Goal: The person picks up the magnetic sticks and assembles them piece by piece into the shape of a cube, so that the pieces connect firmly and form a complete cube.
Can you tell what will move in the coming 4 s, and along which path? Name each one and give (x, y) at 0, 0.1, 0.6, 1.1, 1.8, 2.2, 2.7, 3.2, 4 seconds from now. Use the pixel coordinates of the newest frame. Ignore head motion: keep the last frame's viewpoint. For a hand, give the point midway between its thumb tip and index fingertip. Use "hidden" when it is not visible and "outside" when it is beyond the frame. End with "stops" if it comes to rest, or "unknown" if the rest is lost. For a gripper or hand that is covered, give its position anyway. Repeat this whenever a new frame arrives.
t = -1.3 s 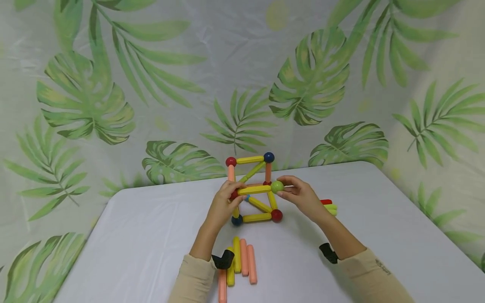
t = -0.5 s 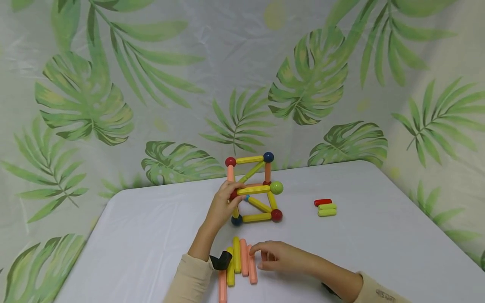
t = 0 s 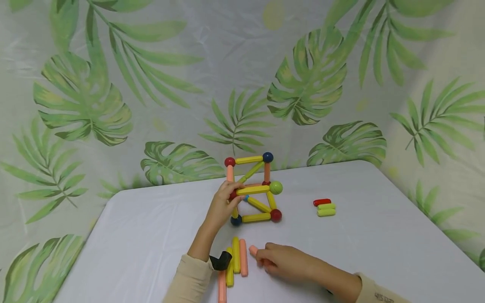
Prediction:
long pink magnetic stick: (258, 255) (261, 251) (281, 209) (277, 204) stops
long pink magnetic stick: (222, 286) (222, 286) (222, 286) (222, 286) (222, 286) (222, 283) (216, 281) (212, 239) (214, 237)
short lime magnetic stick: (327, 212) (327, 212) (327, 212) (327, 212) (326, 212) (325, 212) (326, 217) (301, 217) (265, 216)
left hand: (248, 191) (248, 191) (249, 192) (249, 192) (234, 192) (232, 255) (225, 272) (217, 230) (219, 230)
right hand: (264, 265) (264, 252) (282, 209) (278, 204) (300, 201) (323, 212) (327, 217) (304, 220) (270, 217)

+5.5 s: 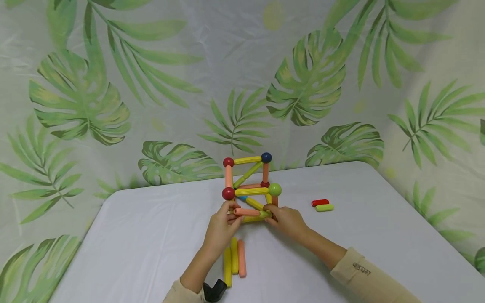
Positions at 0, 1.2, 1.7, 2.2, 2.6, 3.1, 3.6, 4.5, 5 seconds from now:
long pink magnetic stick: (274, 201) (274, 201) (274, 201) (275, 205) (274, 207) (262, 216) (262, 219) (240, 214) (236, 214)
long pink magnetic stick: (247, 212) (248, 203) (249, 203) (248, 203) (246, 202) (237, 201) (233, 198) hidden hidden
short lime magnetic stick: (265, 214) (264, 208) (264, 210) (265, 211) (263, 212) (251, 216) hidden hidden hidden
left hand: (244, 211) (240, 195) (240, 194) (238, 213) (235, 212) (223, 200) (267, 202) (247, 199) (240, 198)
right hand: (266, 215) (260, 209) (265, 209) (278, 199) (275, 213) (273, 216) (278, 193) (279, 214) (260, 248)

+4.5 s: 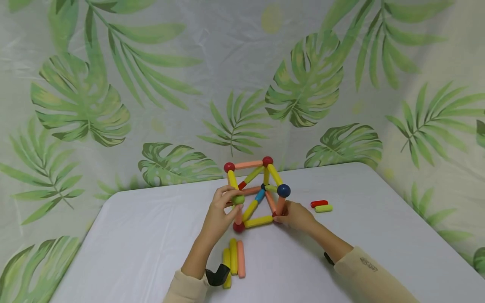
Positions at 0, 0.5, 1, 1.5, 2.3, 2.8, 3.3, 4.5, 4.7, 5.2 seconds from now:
long pink magnetic stick: (241, 259) (241, 259) (244, 251) (260, 213) (259, 193) (256, 195) stops
short lime magnetic stick: (324, 208) (324, 208) (324, 208) (324, 208) (324, 208) (324, 208) (324, 208) (323, 213) (317, 210) (291, 220)
long yellow magnetic stick: (227, 265) (227, 265) (227, 265) (227, 265) (227, 265) (227, 265) (227, 265) (223, 260) (220, 256) (206, 233)
left hand: (246, 199) (239, 198) (238, 198) (238, 197) (237, 198) (239, 197) (237, 196) (226, 264) (223, 257) (213, 234)
right hand: (278, 215) (259, 248) (251, 265) (266, 216) (268, 195) (264, 196) (263, 196) (326, 215) (320, 212) (294, 223)

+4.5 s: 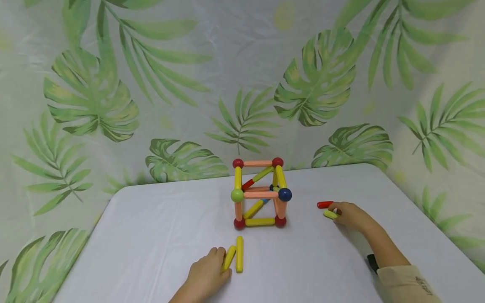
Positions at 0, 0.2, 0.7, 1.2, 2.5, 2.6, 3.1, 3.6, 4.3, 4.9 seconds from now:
short lime magnetic stick: (330, 215) (325, 211) (298, 220) (270, 222) stops
long yellow magnetic stick: (229, 258) (226, 254) (212, 231) (215, 233) (253, 219) (254, 219) (246, 216) (252, 223) (252, 218) (253, 217)
left hand: (231, 262) (228, 255) (219, 231) (222, 233) (259, 218) (259, 218) (253, 217) (254, 223) (255, 217) (255, 216)
right hand: (333, 216) (327, 213) (301, 223) (276, 223) (274, 220) (274, 220) (273, 220) (275, 220) (284, 211) (288, 201)

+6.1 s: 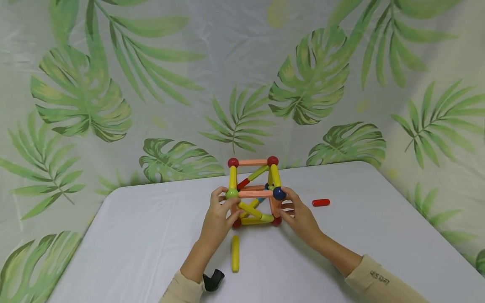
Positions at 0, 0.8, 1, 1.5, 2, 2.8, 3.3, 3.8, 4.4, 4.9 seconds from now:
long yellow magnetic stick: (235, 253) (235, 253) (235, 253) (235, 253) (235, 253) (234, 254) (224, 247) (219, 238) (232, 176) (247, 169)
short red magnetic stick: (321, 202) (321, 202) (321, 202) (321, 202) (321, 202) (320, 202) (312, 195) (274, 179) (272, 182) (269, 184)
left hand: (244, 206) (242, 199) (242, 199) (242, 197) (235, 197) (238, 248) (231, 243) (227, 231) (231, 171) (244, 163)
right hand: (282, 200) (277, 202) (277, 201) (276, 201) (280, 195) (315, 198) (313, 196) (277, 180) (273, 183) (270, 185)

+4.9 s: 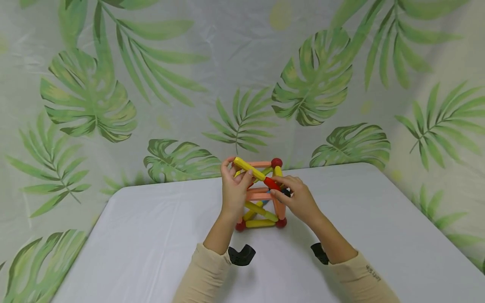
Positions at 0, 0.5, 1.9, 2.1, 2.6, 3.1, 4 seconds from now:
long yellow magnetic stick: (249, 169) (250, 167) (251, 172) (251, 172) (251, 172) (253, 174) (251, 179)

